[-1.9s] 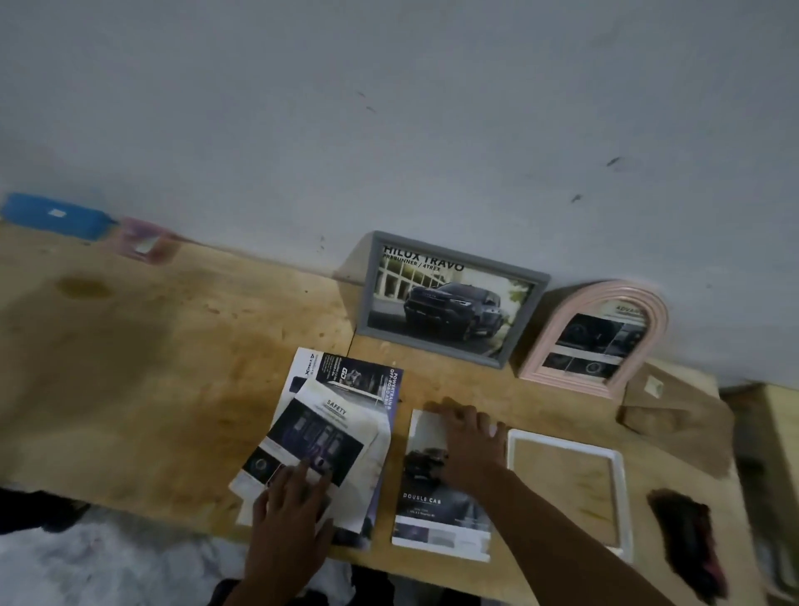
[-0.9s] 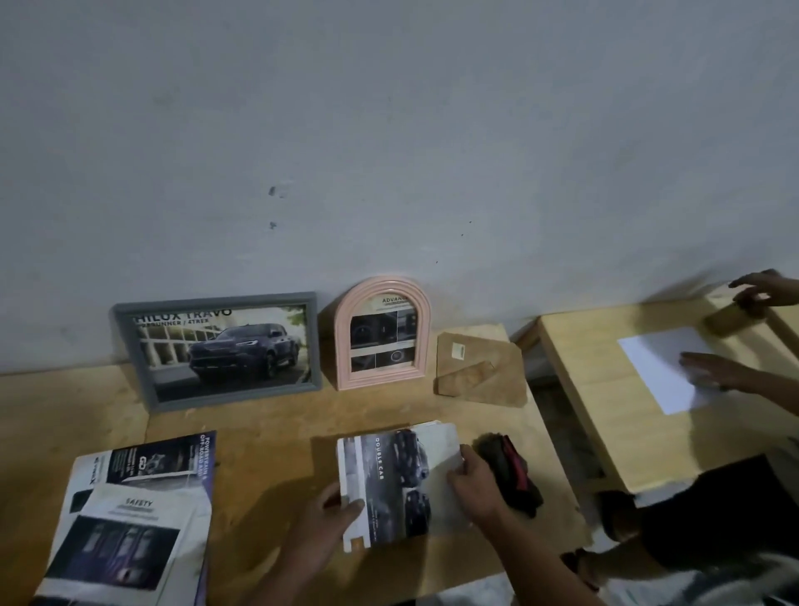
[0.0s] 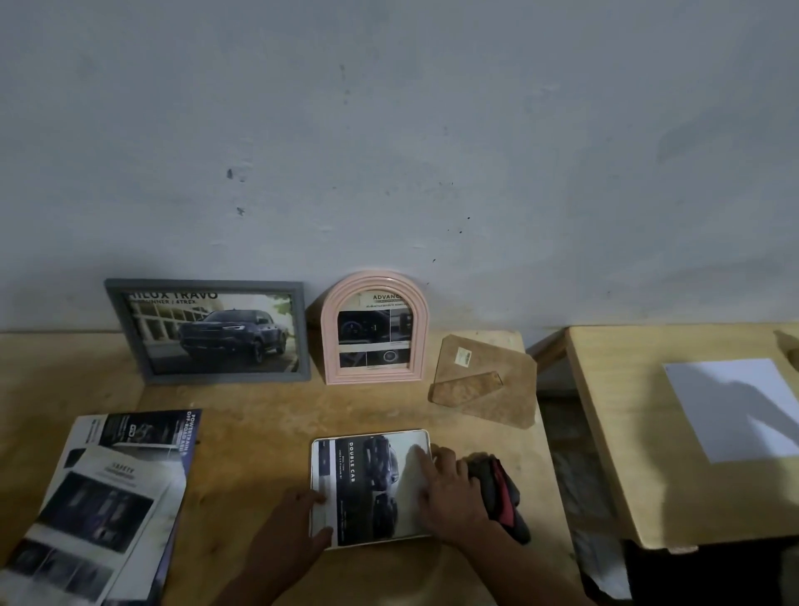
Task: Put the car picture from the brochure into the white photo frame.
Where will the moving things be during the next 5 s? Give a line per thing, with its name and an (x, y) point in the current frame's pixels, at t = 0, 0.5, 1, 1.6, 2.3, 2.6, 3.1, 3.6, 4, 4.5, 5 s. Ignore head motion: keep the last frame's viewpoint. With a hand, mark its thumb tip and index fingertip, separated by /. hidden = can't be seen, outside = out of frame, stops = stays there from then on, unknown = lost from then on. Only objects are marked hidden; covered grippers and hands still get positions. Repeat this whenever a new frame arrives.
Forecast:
brown frame backing board: (484, 381) (484, 381) (483, 380) (504, 403) (383, 480) (375, 487) (374, 487) stops
left hand: (334, 529)/(327, 497) (332, 521)/(322, 482) (331, 525)/(323, 490) (338, 520)/(322, 478) (325, 516)/(325, 498) (332, 527)/(324, 493) (353, 520)/(334, 465) (333, 564)/(332, 478) (345, 544)/(341, 470) (340, 534)/(336, 485) (357, 548)/(337, 478)
right hand: (420, 493)/(419, 446) (485, 403)/(511, 386) (500, 403)/(539, 403) (557, 414)/(563, 402) (438, 490)/(439, 470) (408, 518)/(432, 474) (411, 522)/(407, 461) (425, 524)/(406, 463) (423, 529)/(406, 464) (409, 506)/(407, 460) (409, 495)/(426, 475)

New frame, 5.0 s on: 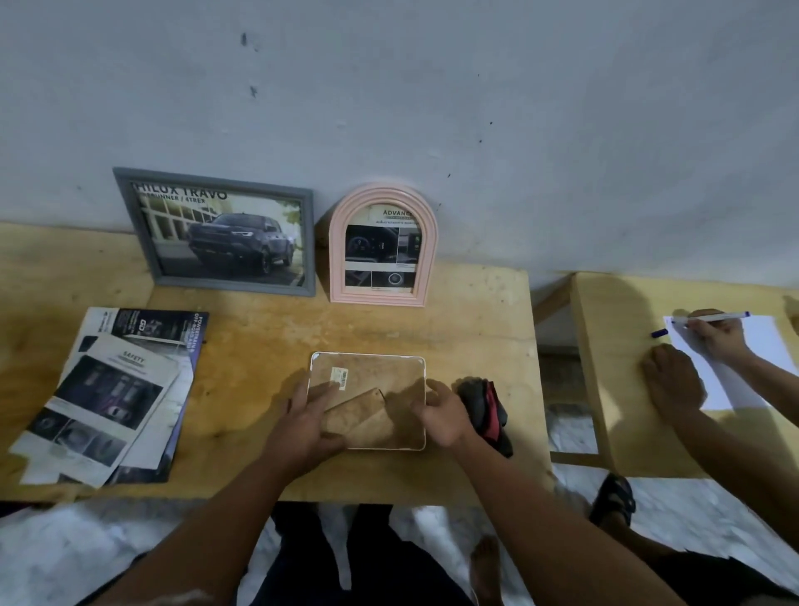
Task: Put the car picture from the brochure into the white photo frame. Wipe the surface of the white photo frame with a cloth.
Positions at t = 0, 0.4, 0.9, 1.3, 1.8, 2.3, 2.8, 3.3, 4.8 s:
car picture brochure page: hidden hidden hidden hidden (354, 342) (351, 384) (356, 398) stops
white photo frame: (366, 401) (365, 400) (366, 400) (366, 400) (352, 342) (351, 384) (356, 398) stops
black and red cloth: (486, 414) (486, 414) (486, 414) (486, 414) (486, 414) (475, 424) (435, 417) (399, 429) (336, 417)
left hand: (350, 443)/(336, 383) (321, 423)/(319, 394) (325, 426)/(302, 375) (337, 459)/(339, 414) (315, 346)/(320, 354) (315, 398)/(315, 405) (329, 424)/(325, 420) (333, 447)/(308, 395) (334, 461)/(310, 390)
right hand: (403, 402)/(420, 391) (403, 403)/(414, 399) (407, 400)/(416, 401) (424, 397)/(425, 404) (470, 369)/(492, 362) (477, 418)/(466, 420) (428, 425)/(424, 415) (396, 426)/(398, 405) (337, 417)/(331, 419)

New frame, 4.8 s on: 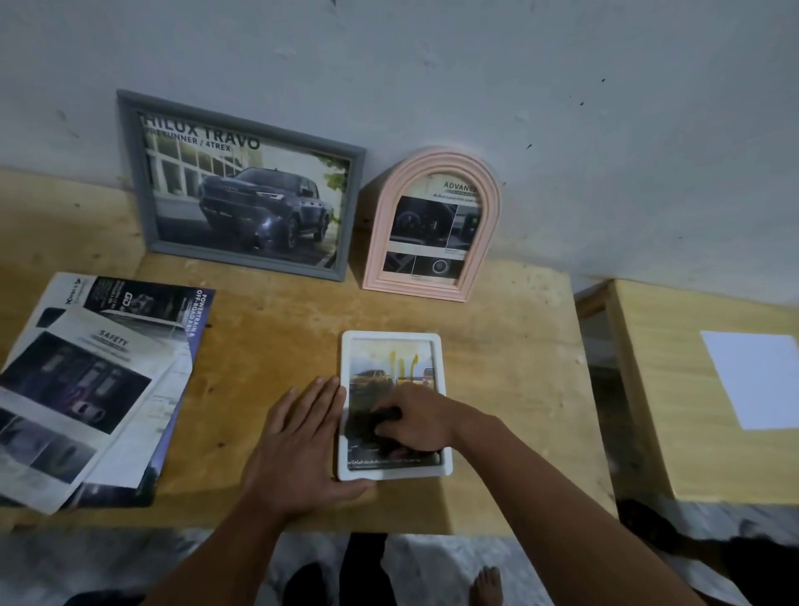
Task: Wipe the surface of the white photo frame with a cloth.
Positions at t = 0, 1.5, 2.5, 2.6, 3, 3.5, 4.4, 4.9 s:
black and red cloth: (378, 425) (404, 338) (387, 454) (401, 421) (401, 411) (401, 360) (404, 360) (426, 366)
right hand: (380, 425)/(368, 428) (409, 346)/(399, 331) (409, 473)/(391, 459) (411, 444)/(392, 430) (417, 422)/(405, 408) (385, 375)/(406, 348) (402, 366)/(399, 344) (426, 362)/(422, 341)

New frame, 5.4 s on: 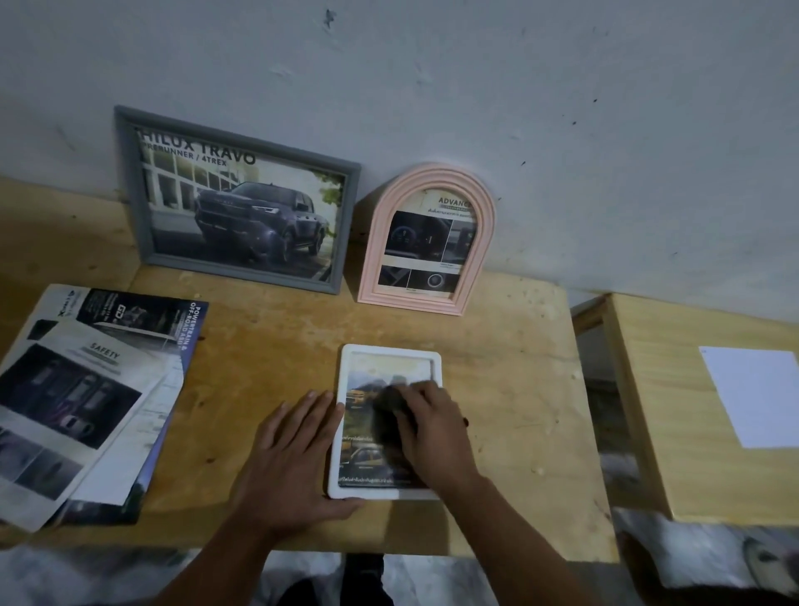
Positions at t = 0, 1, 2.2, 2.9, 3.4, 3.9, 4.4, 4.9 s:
black and red cloth: (395, 409) (360, 466) (417, 393) (382, 415) (363, 445) (496, 429) (521, 461) (535, 440)
left hand: (366, 500)/(338, 406) (365, 493)/(337, 406) (366, 499)/(335, 404) (360, 499)/(332, 406) (362, 498)/(336, 407) (364, 510)/(332, 419) (402, 419)/(357, 391) (376, 398)/(370, 406)
right hand: (402, 411)/(397, 386) (353, 475)/(344, 453) (421, 399)/(416, 378) (385, 408)/(376, 399) (352, 457)/(345, 437) (478, 410)/(475, 393) (478, 412)/(489, 392) (417, 407)/(416, 402)

